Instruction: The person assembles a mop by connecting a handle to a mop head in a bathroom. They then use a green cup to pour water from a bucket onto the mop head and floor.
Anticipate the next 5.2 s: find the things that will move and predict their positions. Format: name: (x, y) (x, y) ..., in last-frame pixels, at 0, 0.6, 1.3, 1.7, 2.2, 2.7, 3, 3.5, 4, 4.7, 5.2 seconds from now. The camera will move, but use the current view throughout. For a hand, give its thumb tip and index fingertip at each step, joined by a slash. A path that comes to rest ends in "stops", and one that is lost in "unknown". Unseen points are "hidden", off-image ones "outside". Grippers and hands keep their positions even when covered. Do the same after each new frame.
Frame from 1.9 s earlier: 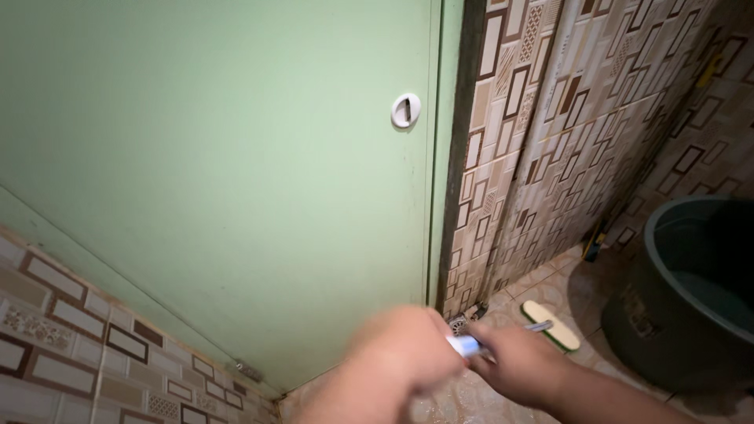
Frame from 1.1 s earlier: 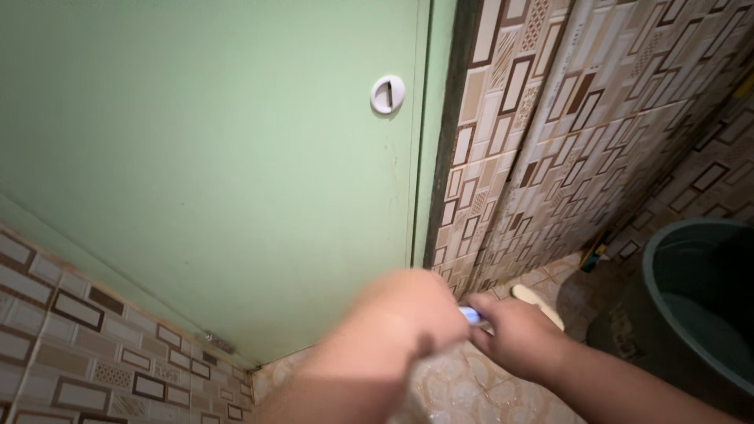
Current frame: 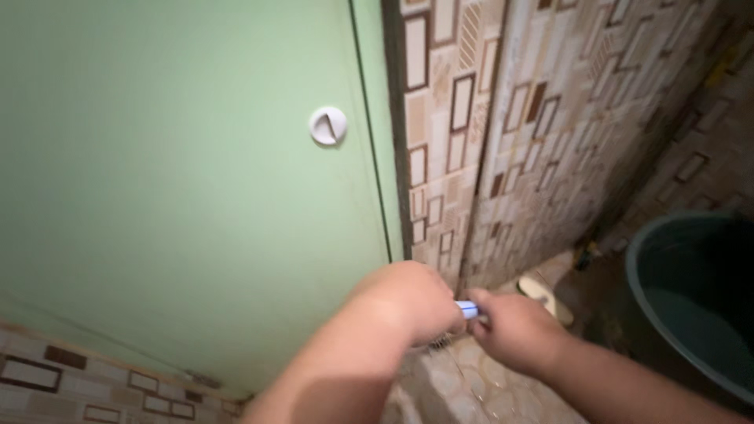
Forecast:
long-handled blue scrub mop: (469, 310) (478, 320) (474, 335) (489, 362) (408, 365) (358, 401) (396, 420) outside outside (269, 408) outside
left hand: (455, 329)/(438, 320) (459, 330)/(441, 319) (456, 346)/(433, 335) (478, 389)/(457, 384) (385, 390)/(358, 391) outside/(300, 409) outside outside outside/(205, 419) (213, 411)/(226, 402) outside
right hand: (472, 326)/(473, 311) (479, 335)/(473, 315) (471, 350)/(470, 328) (486, 379)/(480, 349) (412, 382)/(407, 352) (362, 420)/(377, 402) outside/(398, 400) outside/(336, 417) outside outside/(311, 420) outside/(418, 406)

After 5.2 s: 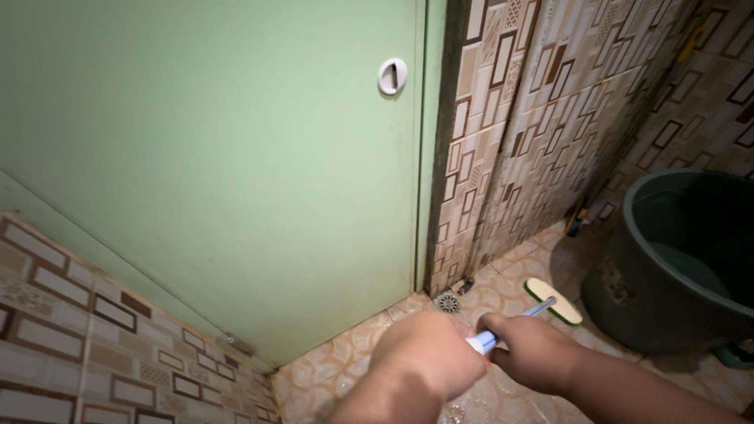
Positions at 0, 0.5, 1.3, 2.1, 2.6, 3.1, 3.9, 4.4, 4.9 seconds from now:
long-handled blue scrub mop: (485, 342) (479, 310) (495, 284) (482, 300) (562, 278) (546, 272) (559, 273) (545, 293) (516, 300)
left hand: (479, 362)/(465, 357) (470, 324)/(444, 314) (491, 289)/(465, 280) (480, 314)/(461, 301) (577, 294)/(559, 289) (550, 281)/(529, 275) (578, 285)/(550, 282) (551, 306)/(523, 306) (521, 321)/(499, 321)
right hand: (481, 355)/(475, 333) (478, 329)/(478, 316) (485, 296)/(481, 285) (484, 310)/(487, 303) (555, 297)/(550, 282) (542, 289)/(544, 279) (551, 288)/(542, 271) (541, 311)/(541, 298) (517, 319)/(514, 302)

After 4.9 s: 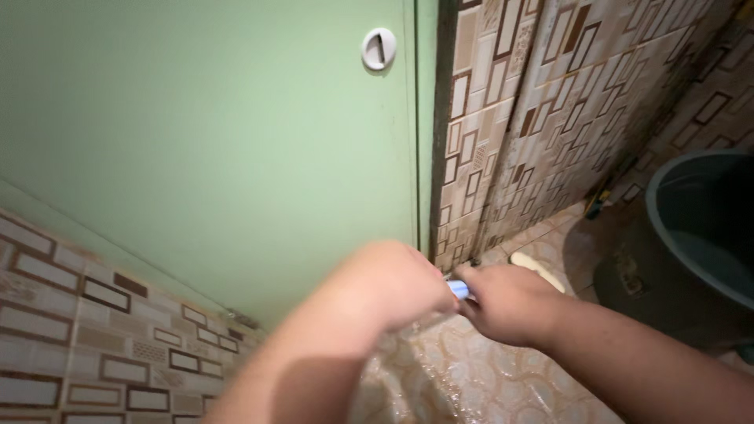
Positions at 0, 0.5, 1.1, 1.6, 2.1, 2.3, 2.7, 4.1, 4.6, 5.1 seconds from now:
long-handled blue scrub mop: (459, 289) (436, 307) (431, 342) (424, 319) (385, 323) (422, 342) (363, 316) (410, 280) (495, 277) (538, 271)
left hand: (452, 314)/(433, 312) (426, 336)/(412, 331) (412, 381)/(402, 372) (409, 353)/(387, 329) (349, 327)/(336, 323) (405, 381)/(394, 364) (330, 331)/(313, 319) (395, 289)/(368, 280) (499, 281)/(469, 283) (541, 291)/(520, 289)
right hand: (464, 307)/(466, 289) (444, 321)/(439, 297) (433, 358)/(434, 332) (414, 332)/(426, 307) (399, 341)/(410, 325) (425, 359)/(433, 337) (378, 335)/(383, 320) (414, 298)/(413, 282) (486, 289)/(483, 269) (523, 287)/(515, 266)

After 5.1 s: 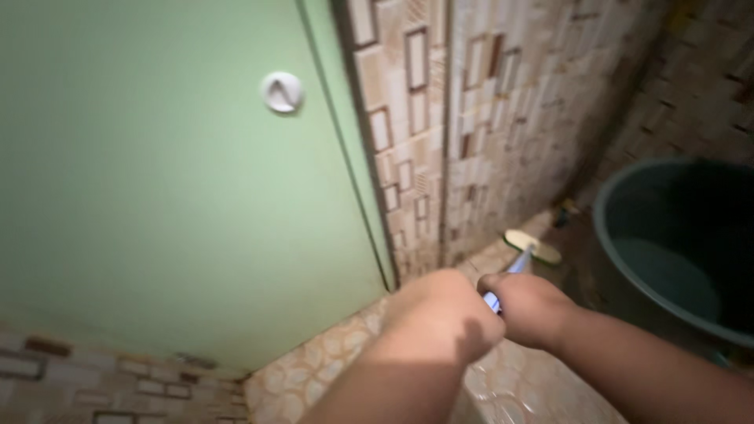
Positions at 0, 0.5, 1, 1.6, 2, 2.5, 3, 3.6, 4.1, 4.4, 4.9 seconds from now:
long-handled blue scrub mop: (492, 302) (608, 355) outside outside outside outside outside (670, 418) (622, 346) (628, 352) (626, 335)
left hand: (480, 327)/(464, 324) outside outside outside outside outside outside outside outside/(650, 390) outside outside/(642, 411)
right hand: (485, 317)/(479, 294) (620, 394)/(604, 373) outside outside outside outside outside outside outside outside outside

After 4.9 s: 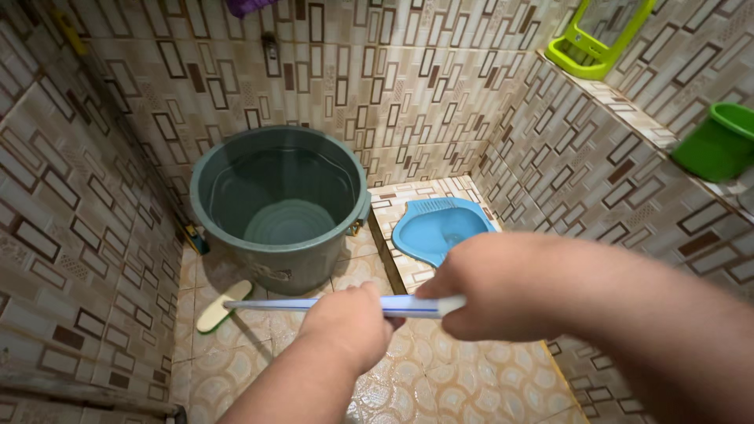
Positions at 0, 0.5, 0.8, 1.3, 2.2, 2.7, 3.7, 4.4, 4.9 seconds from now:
long-handled blue scrub mop: (313, 305) (312, 305) (309, 298) (309, 290) (288, 300) (286, 302) (310, 311) (397, 349) (476, 374)
left hand: (393, 323)/(367, 317) (394, 328)/(368, 324) (375, 325)/(348, 294) (383, 301)/(359, 291) (351, 316)/(331, 301) (324, 330)/(325, 296) (367, 331)/(367, 323) (451, 354)/(450, 364) (520, 379)/(517, 379)
right hand: (457, 330)/(421, 309) (455, 337)/(413, 316) (412, 355)/(392, 329) (432, 311)/(431, 290) (382, 327)/(383, 310) (371, 346)/(371, 326) (440, 359)/(432, 330) (585, 416)/(547, 371) (698, 423)/(633, 375)

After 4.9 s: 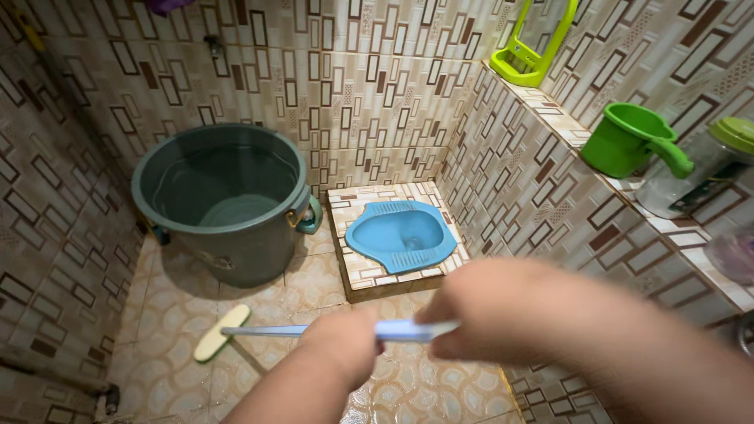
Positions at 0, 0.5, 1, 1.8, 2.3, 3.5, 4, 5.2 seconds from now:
long-handled blue scrub mop: (304, 331) (339, 360) (305, 389) outside outside (403, 314) (428, 306) (414, 335)
left hand: (369, 350)/(371, 351) (414, 361)/(407, 353) (394, 383)/(383, 376) outside (337, 398)/(340, 395) (446, 323)/(447, 326) (490, 328)/(490, 327) (479, 404)/(469, 385)
right hand: (444, 362)/(425, 330) (518, 356)/(484, 322) (483, 382)/(453, 344) outside/(378, 406) (433, 404)/(398, 363) (550, 337)/(525, 312) (610, 343)/(587, 325) outside

